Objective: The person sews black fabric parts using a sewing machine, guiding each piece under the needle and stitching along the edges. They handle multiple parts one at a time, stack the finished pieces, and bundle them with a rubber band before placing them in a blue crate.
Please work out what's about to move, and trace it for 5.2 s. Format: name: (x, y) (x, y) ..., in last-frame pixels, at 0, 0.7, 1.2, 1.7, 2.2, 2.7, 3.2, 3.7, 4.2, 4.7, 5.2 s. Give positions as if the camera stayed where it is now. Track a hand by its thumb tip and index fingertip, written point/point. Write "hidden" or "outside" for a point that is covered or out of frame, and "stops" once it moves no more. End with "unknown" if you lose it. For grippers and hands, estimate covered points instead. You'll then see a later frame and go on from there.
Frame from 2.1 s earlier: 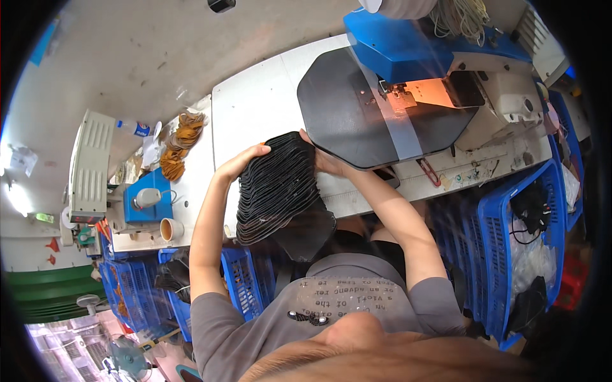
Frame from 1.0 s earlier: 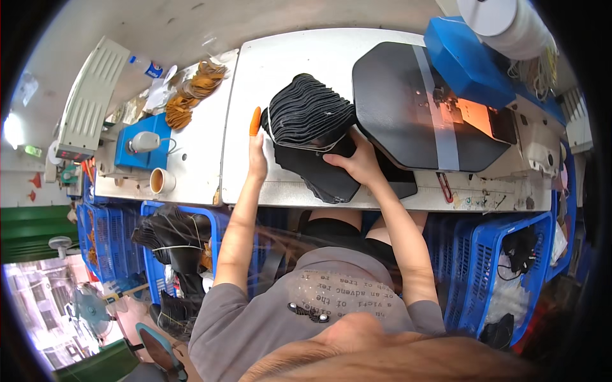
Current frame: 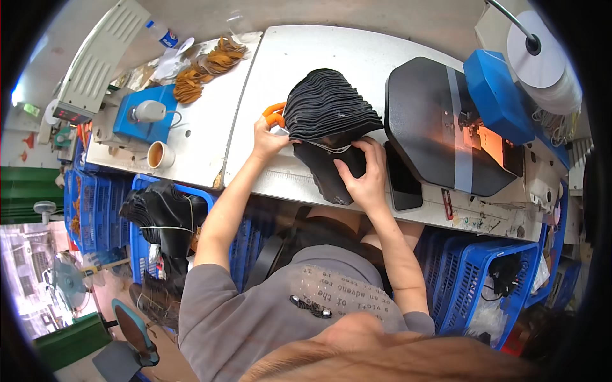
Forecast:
bundle of black fabric pieces with white band: (331, 130) (331, 130) (323, 123) (382, 228) (495, 365) (490, 331) hidden hidden hidden hidden hidden
stack of black fabric pieces: (156, 304) (156, 304) (156, 304) (156, 304) (156, 304) (156, 304) (156, 304) (156, 304) (189, 319) (181, 325) (182, 310)
yellow rubber band: hidden hidden hidden hidden hidden hidden hidden hidden (201, 310) (195, 307) (190, 294)
yellow rubber band: hidden hidden hidden hidden hidden hidden hidden hidden hidden (182, 316) (196, 303)
left hand: (299, 135)/(283, 127) (304, 143)/(284, 119) (279, 90)/(294, 90) (266, 245)/(284, 158) (403, 233)/(418, 221) (370, 237)/(377, 227) (325, 243)/(329, 221) (155, 287)/(148, 285) (170, 313)/(176, 323) (173, 318)/(184, 319) (169, 299)/(180, 298)
right hand: (339, 161)/(354, 144) (336, 162)/(353, 151) (320, 157)/(355, 130) (397, 231)/(391, 207) (486, 333)/(487, 336) (475, 312)/(479, 318) (374, 237)/(374, 213) (305, 236)/(298, 224) (275, 247)/(267, 240) (279, 249)/(272, 243) (280, 253)/(272, 247)

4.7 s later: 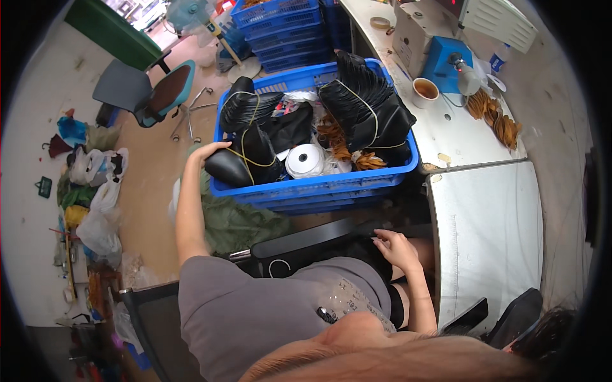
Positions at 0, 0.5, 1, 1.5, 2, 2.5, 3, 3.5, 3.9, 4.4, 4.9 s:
stack of black fabric pieces: (243, 159) (258, 153) (272, 152) (274, 150) (414, 110) (504, 239) (505, 237) (501, 233) (506, 237) (503, 234) (497, 235)
yellow rubber band: (252, 161) (264, 150) (270, 159) (273, 157) (400, 195) (510, 237) (506, 223) (495, 223) (500, 211) (500, 219) (498, 222)
yellow rubber band: (244, 153) (265, 164) (284, 157) (287, 158) (405, 199) (497, 240) (511, 250) (508, 249) (520, 259) (503, 177) (488, 192)
left hand: (231, 141)/(232, 153) (251, 129)/(253, 140) (264, 140)/(252, 130) (270, 133)/(258, 119) (378, 180)/(355, 73) (461, 240)/(481, 252) (476, 213)/(490, 217) (485, 227)/(487, 221) (501, 247)/(495, 241) (500, 159)/(497, 164) (471, 134)/(467, 120)
right hand: (376, 243)/(377, 232) (371, 244)/(371, 233) (339, 188)/(341, 168) (295, 169)/(306, 147) (412, 211)/(429, 197) (478, 271)/(494, 262) (488, 245)/(499, 249) (485, 236)/(488, 242) (480, 232)/(487, 243) (480, 232)/(481, 247) (484, 244)/(487, 241)

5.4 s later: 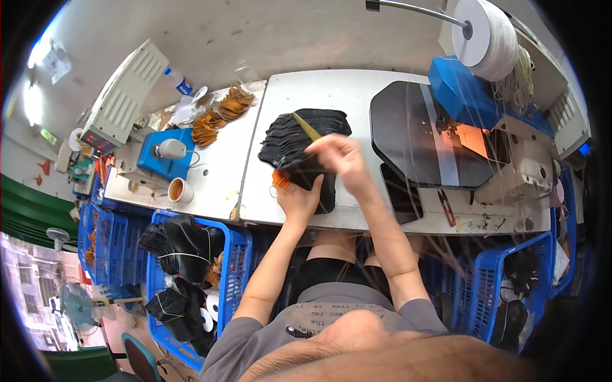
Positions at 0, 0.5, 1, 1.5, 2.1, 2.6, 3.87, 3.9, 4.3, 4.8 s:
stack of black fabric pieces: (304, 153) (307, 153) (302, 90) (328, 120) stops
yellow rubber band: (307, 128) (336, 142) (356, 152) (361, 184) (387, 217) (408, 246) (542, 89) stops
yellow rubber band: (273, 191) (275, 198) (286, 130) hidden hidden hidden hidden hidden hidden hidden
black smartphone: (403, 195) (403, 195) (403, 195) (403, 195) (403, 195) (403, 195) (403, 195) (403, 195) (402, 209) (405, 211)
left hand: (319, 177)/(288, 166) (319, 186)/(287, 174) (326, 114)/(295, 108) (316, 143)/(317, 139) (374, 233)/(371, 238) (389, 215)/(395, 198) (380, 221)/(389, 216) (381, 221)/(390, 216) (377, 218)/(387, 214) (376, 218)/(386, 213)
right hand: (321, 143)/(310, 149) (379, 100)/(371, 103) (349, 160)/(345, 165) (359, 184)/(357, 187) (367, 236)/(362, 215) (413, 246)/(413, 252) (429, 241)/(431, 218) (422, 237)/(425, 215) (410, 216)/(419, 200) (410, 222)/(420, 198)

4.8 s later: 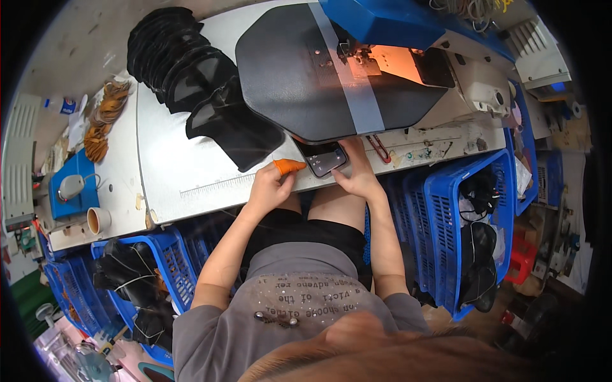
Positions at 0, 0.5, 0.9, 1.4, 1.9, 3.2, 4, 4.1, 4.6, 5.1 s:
right hand: (334, 167)/(338, 137) (327, 152)/(327, 139) (334, 150)/(331, 140) (335, 158)/(328, 153) (330, 158)/(326, 148) (330, 166)/(337, 140) (342, 159)/(336, 156) (340, 164)/(333, 163) (344, 160)/(335, 157) (339, 158)/(334, 148)

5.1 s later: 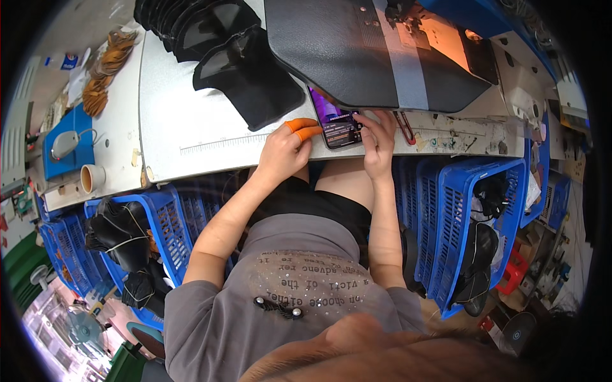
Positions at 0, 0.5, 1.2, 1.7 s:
left hand: (308, 140)/(319, 131) (307, 139)/(319, 131) (292, 122)/(281, 104) (287, 117)/(280, 106)
right hand: (361, 130)/(356, 118) (337, 121)/(340, 100) (326, 146)/(361, 108) (321, 140)/(357, 107)

